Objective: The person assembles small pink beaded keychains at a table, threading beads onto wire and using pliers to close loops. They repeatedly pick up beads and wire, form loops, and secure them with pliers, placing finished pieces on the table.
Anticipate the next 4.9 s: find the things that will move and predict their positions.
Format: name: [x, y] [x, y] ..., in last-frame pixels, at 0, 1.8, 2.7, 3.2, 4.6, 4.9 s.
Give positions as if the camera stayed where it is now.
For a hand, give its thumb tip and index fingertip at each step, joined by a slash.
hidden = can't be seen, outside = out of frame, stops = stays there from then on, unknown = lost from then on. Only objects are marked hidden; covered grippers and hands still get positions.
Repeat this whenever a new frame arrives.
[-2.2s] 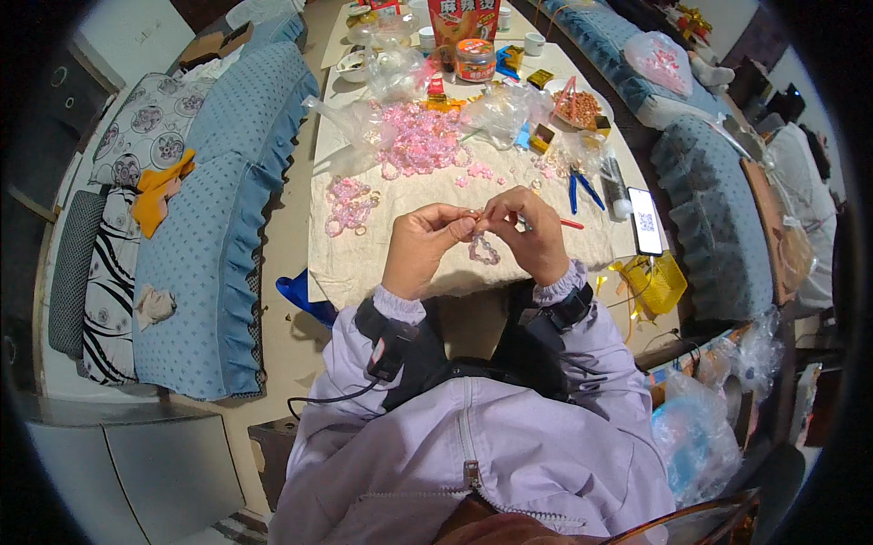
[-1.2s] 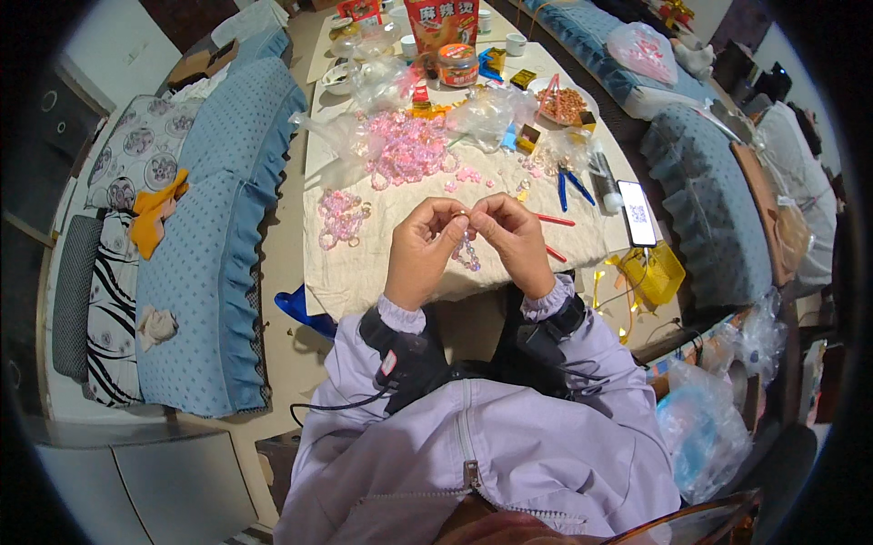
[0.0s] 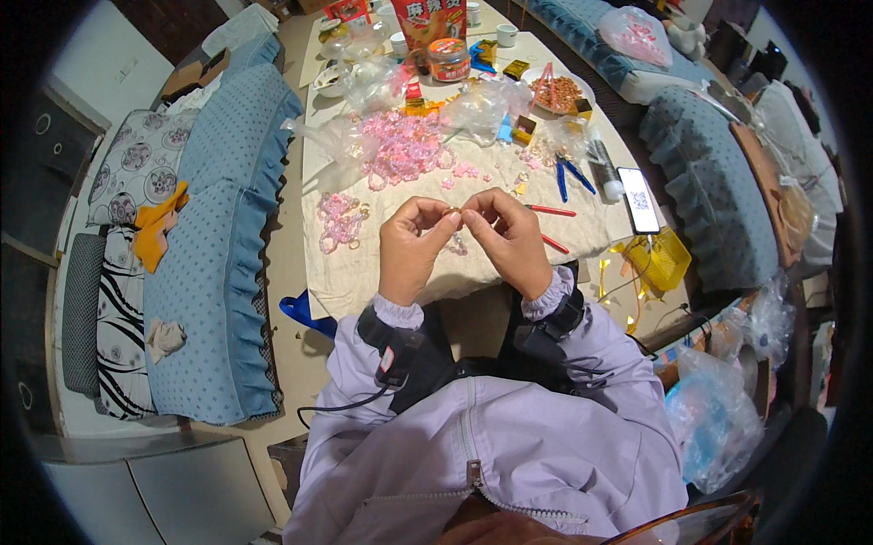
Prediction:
pink and purple beaded keychain: [457, 243] [425, 254] [392, 251] [402, 260] hidden [441, 265]
small pink charm: hidden [461, 171] [430, 219] [436, 225] hidden hidden
left hand: [455, 217]/[448, 211] [421, 232]/[421, 230] [414, 229]/[409, 224] [424, 232]/[420, 227] [435, 240]/[431, 235] [445, 244]/[442, 239]
right hand: [467, 218]/[471, 214] [468, 178]/[475, 173] [438, 224]/[438, 212] [447, 232]/[446, 220] [449, 246]/[453, 234] [456, 247]/[459, 234]

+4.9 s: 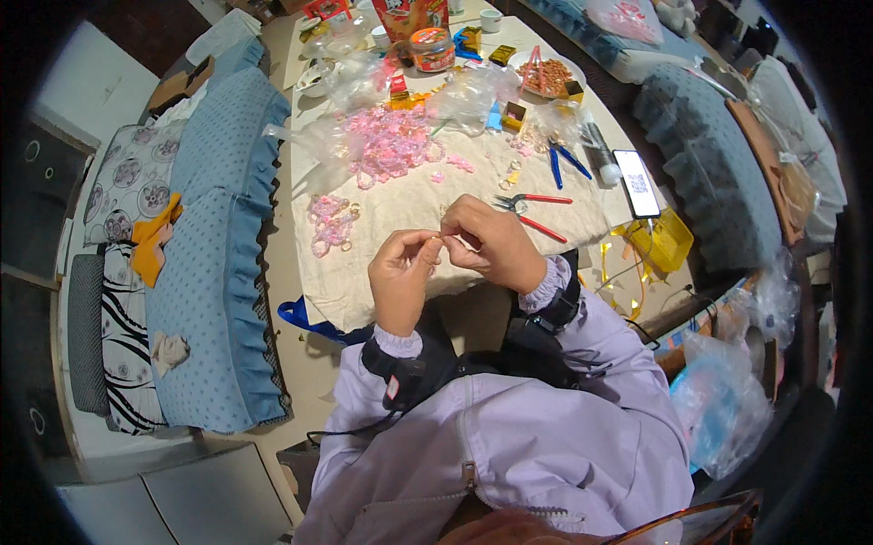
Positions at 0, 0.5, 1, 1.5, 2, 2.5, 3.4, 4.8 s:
pink and purple beaded keychain: [434, 264] [438, 265] [410, 255] [399, 251] [399, 251] [403, 249] [398, 254] [408, 245]
red-handled pliers: [528, 210] [528, 210] [523, 202] [479, 227] [478, 231] [475, 235] [471, 236] [477, 228]
small pink charm: hidden [451, 244] [445, 235] [432, 233] [433, 235] [435, 234] [433, 236] [431, 218]
left hand: [436, 242]/[433, 237] [439, 239]/[436, 236] [436, 233]/[432, 229] [423, 230]/[419, 227] [424, 232]/[421, 227] [425, 228]/[423, 224] [424, 235]/[420, 226] [421, 212]/[423, 205]
right hand: [448, 244]/[450, 231] [494, 230]/[503, 194] [533, 223]/[542, 192] [505, 254]/[490, 205] [507, 250]/[490, 211] [502, 260]/[487, 219] [503, 265]/[487, 217] [495, 249]/[482, 215]

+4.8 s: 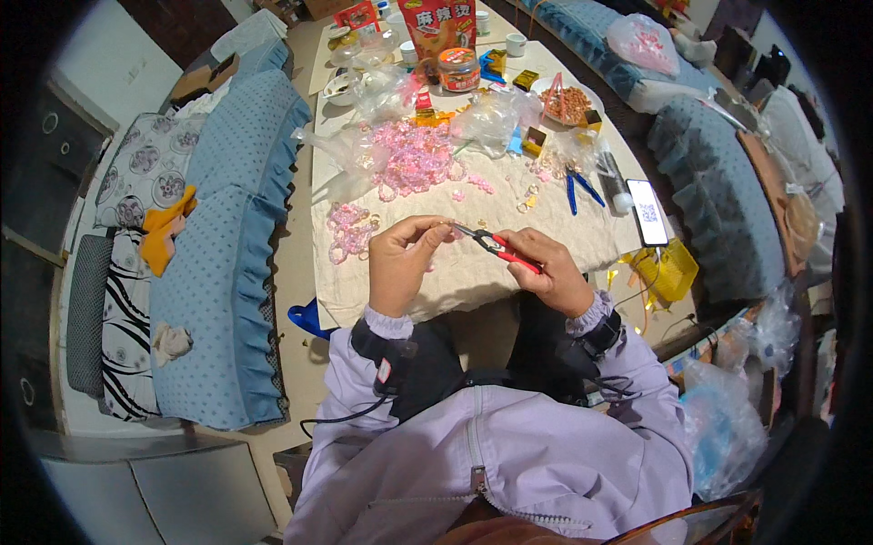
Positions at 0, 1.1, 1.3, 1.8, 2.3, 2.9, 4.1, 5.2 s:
pink and purple beaded keychain: [428, 259] [444, 233] [438, 225] [444, 197] [434, 194] [432, 183] [434, 181] [429, 143]
red-handled pliers: [496, 247] [549, 226] stops
left hand: [444, 228]/[446, 221] [432, 197]/[440, 198] [429, 195]/[442, 193] [445, 209]/[443, 182] [423, 203]/[436, 194] [399, 182]/[417, 164] [390, 188]/[410, 178] [356, 239]/[356, 230]
right hand: [512, 269]/[502, 235] [442, 211]/[441, 193] [439, 201]/[443, 186] [433, 157]/[447, 150] [429, 144]/[444, 138] [429, 141]/[440, 135] [426, 137]/[439, 129] [427, 127]/[431, 122]

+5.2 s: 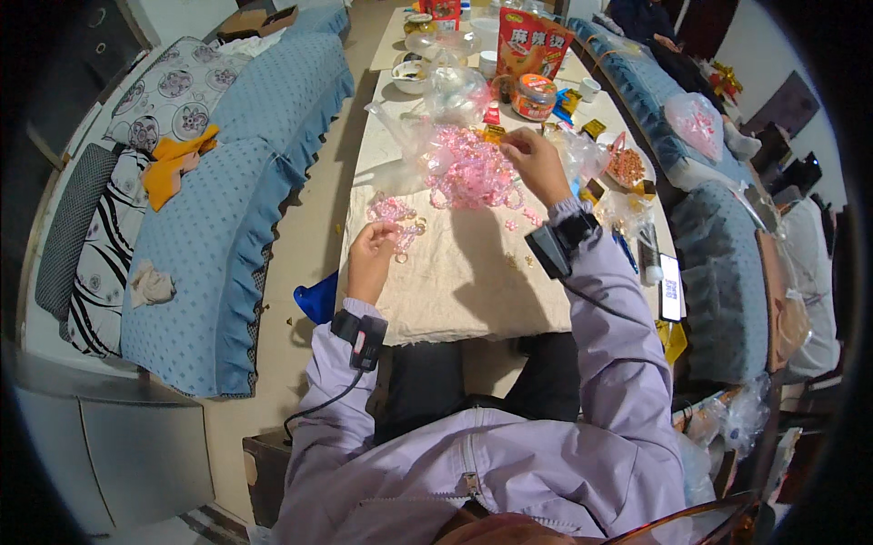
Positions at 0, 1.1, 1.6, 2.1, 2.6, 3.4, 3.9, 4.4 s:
pink and purple beaded keychain: hidden [398, 234] [383, 220] [475, 296] [504, 305] [467, 298] [461, 287] [481, 303]
small pink charm: [510, 226] [510, 226] [510, 226] [510, 226] [510, 226] [504, 219] [500, 235] [560, 272]
left hand: [392, 236]/[394, 227] [407, 231]/[404, 225] [373, 207]/[377, 208] [479, 271]/[481, 270] [502, 294]/[507, 278] [463, 274]/[463, 269] [455, 262]/[454, 259] [471, 271]/[469, 269]
right hand: [501, 146]/[504, 142] [522, 277]/[518, 266] [532, 269]/[529, 256] [508, 268]/[497, 265] [530, 271]/[529, 271] [504, 219]/[516, 217] [499, 236]/[502, 232] [547, 276]/[549, 270]

